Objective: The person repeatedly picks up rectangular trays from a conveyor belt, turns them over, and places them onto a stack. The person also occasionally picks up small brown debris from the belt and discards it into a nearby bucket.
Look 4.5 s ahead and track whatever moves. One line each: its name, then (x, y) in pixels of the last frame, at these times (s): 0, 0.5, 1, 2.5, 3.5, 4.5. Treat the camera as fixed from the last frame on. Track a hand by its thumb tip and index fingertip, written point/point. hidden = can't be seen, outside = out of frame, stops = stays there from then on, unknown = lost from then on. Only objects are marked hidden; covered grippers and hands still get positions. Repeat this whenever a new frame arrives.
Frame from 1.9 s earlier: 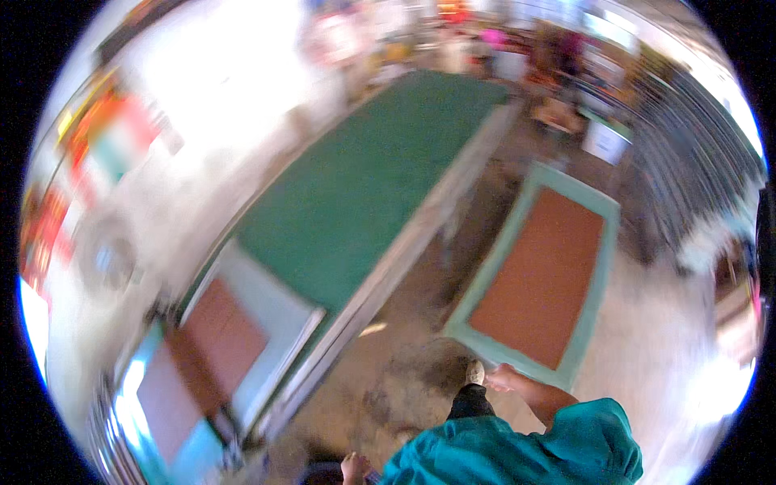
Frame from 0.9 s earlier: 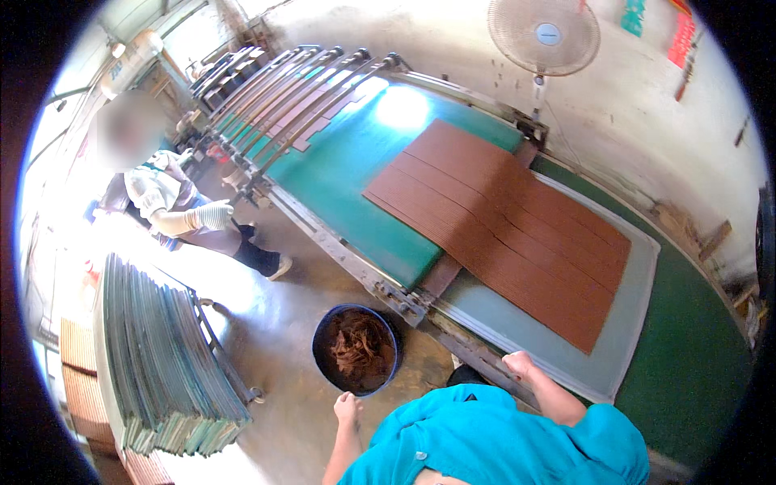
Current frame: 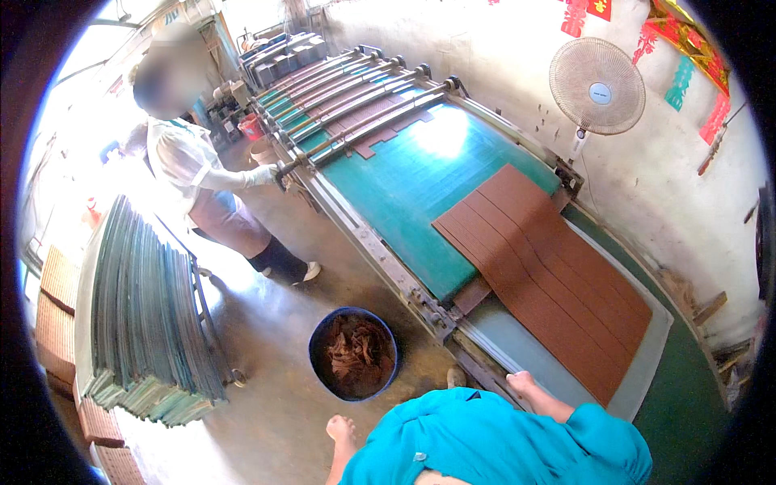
bunch of brown offcuts: (394, 131) (394, 131) (394, 131) (394, 131) (455, 155) hidden
left hand: (343, 417)/(345, 413) (346, 421)/(347, 418) (348, 425)/(350, 422) (335, 297)/(331, 297) (416, 216)/(423, 227) (375, 297)/(375, 286)
right hand: (510, 377)/(512, 386) (511, 390)/(512, 395) (506, 381)/(509, 389) (511, 291)/(509, 296) (430, 220)/(447, 219) (468, 375)/(470, 376)

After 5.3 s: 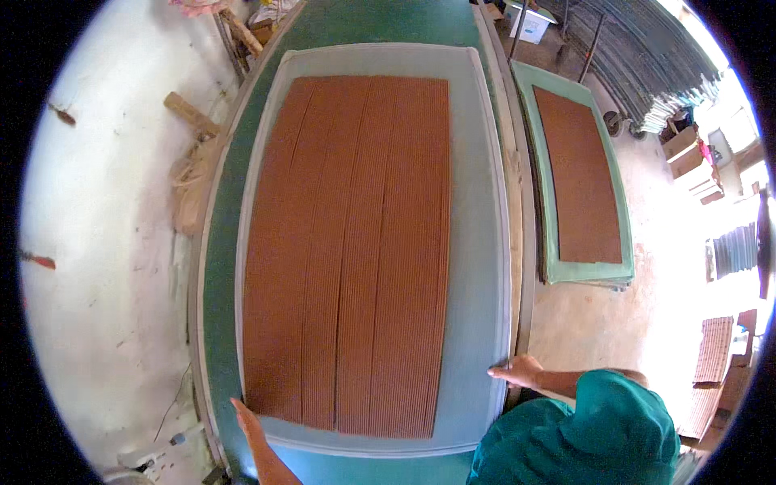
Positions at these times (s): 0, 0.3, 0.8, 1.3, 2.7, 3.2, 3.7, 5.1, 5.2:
grey mesh tray with brown sheet: (370, 249) (393, 214) (501, 277) (560, 345) (575, 177) (574, 172) (574, 172) hidden hidden
left hand: (236, 401)/(236, 400) (251, 386)/(263, 382) (366, 475)/(404, 459) outside (526, 252)/(513, 268) (517, 310)/(507, 318) (517, 447)/(519, 445) (581, 425)/(581, 424) (582, 419)/(583, 418)
right hand: (492, 375)/(511, 379) (538, 280)/(537, 292) (629, 229)/(618, 242) (657, 303)/(648, 310) (630, 242)/(627, 251) (605, 276)/(605, 277) (581, 322)/(580, 320) (470, 433)/(473, 421) (468, 436)/(472, 424)

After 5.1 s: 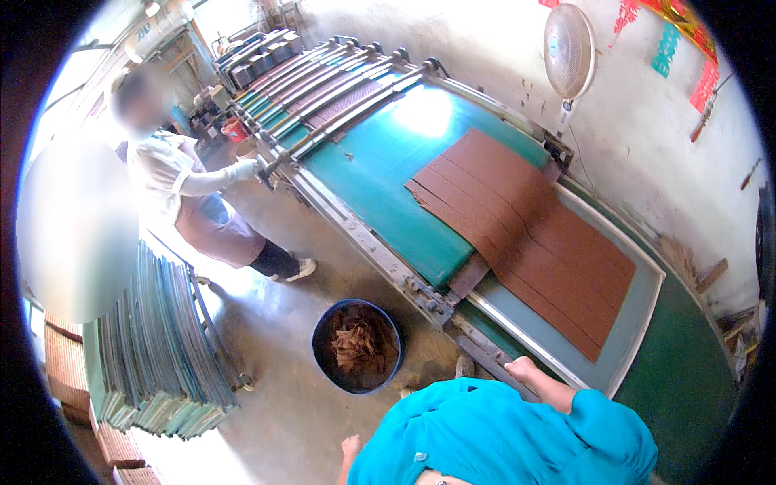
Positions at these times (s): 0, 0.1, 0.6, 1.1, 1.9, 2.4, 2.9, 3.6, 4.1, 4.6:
bunch of brown offcuts: hidden hidden (362, 130) (362, 130) (362, 130) (362, 130) (362, 130) (426, 120) (397, 197) hidden
left hand: (361, 445)/(358, 445) (360, 449)/(357, 449) (352, 403)/(351, 402) (360, 441)/(356, 443) (330, 368)/(332, 367) (349, 235)/(350, 238) (369, 190)/(371, 197) (388, 200)/(385, 210) (384, 233)/(393, 236) (319, 320)/(317, 317)
right hand: (504, 365)/(509, 373) (503, 362)/(509, 371) (504, 367)/(510, 376) (502, 375)/(506, 382) (466, 290)/(468, 291) (397, 209)/(398, 207) (395, 175)/(398, 171) (428, 163)/(439, 165) (387, 233)/(400, 233) (378, 304)/(384, 304)

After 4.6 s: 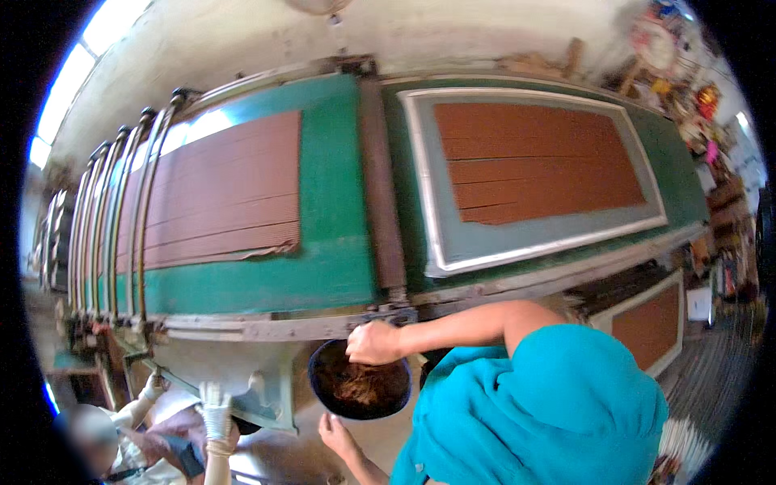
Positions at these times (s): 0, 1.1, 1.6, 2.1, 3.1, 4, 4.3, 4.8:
silver-framed mesh tray with brown sheet: (540, 170) (585, 144) (631, 159) (657, 255) (682, 357) (661, 341) (660, 327) (660, 327)
left hand: (333, 415)/(326, 412) (458, 90)/(448, 84) (499, 89)/(482, 98) (500, 178)/(497, 173) (663, 272)/(656, 277) (595, 306)/(580, 303) (564, 318)/(553, 305) (444, 402)/(424, 400)
right hand: (360, 361)/(364, 354) (534, 259)/(523, 276) (618, 258)/(609, 266) (640, 344)/(627, 351) (654, 422)/(647, 423) (594, 419)/(586, 425) (585, 399)/(583, 399) (583, 363)/(581, 362)

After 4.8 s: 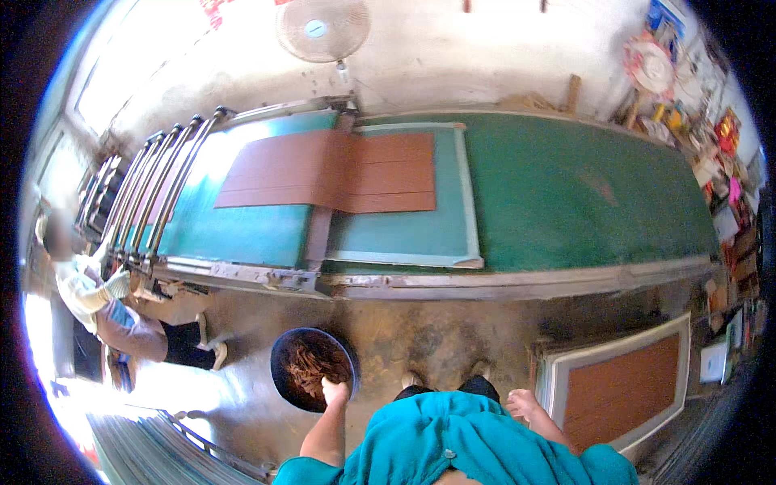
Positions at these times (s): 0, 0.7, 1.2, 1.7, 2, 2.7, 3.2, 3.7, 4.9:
bunch of brown offcuts: hidden hidden hidden (181, 183) (181, 183) (181, 183) (181, 183) (181, 183) (226, 166)
left hand: (340, 385)/(326, 379) (319, 388)/(313, 387) (321, 393)/(314, 396) (357, 422)/(354, 424) (343, 411)/(341, 411) (344, 431)/(343, 432) (262, 379)/(263, 380) (211, 249)/(205, 246) (245, 222)/(259, 228)
right hand: (511, 396)/(510, 396) (410, 292)/(422, 297) (401, 274)/(414, 280) (408, 274)/(422, 276) (414, 275)/(422, 279) (405, 295)/(412, 300) (421, 265)/(425, 269) (279, 191)/(282, 181) (251, 227)/(266, 216)

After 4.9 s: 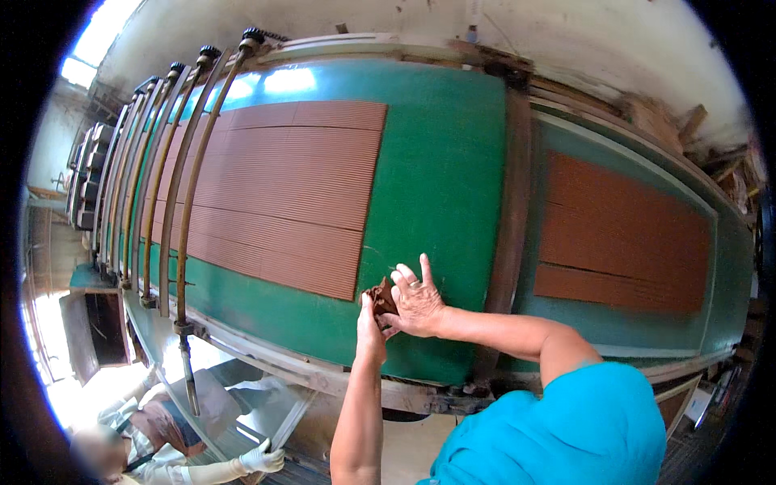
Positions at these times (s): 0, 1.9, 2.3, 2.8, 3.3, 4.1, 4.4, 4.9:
green mesh tray with brown sheet: (630, 242) (675, 269) (703, 308) (682, 418) (656, 469) (652, 455) (639, 434) (641, 427)
left hand: (364, 300)/(384, 296) (599, 138)/(583, 128) (637, 180)/(623, 183) (663, 331)/(649, 328) (667, 428)/(662, 411) (672, 395)/(667, 391) (636, 387)/(626, 379) (590, 407)/(589, 394)
right hand: (383, 317)/(399, 281) (594, 348)/(583, 367) (650, 391)/(641, 388) (628, 466)/(617, 465) outside outside (580, 484)/(570, 484) (574, 472)/(571, 472)

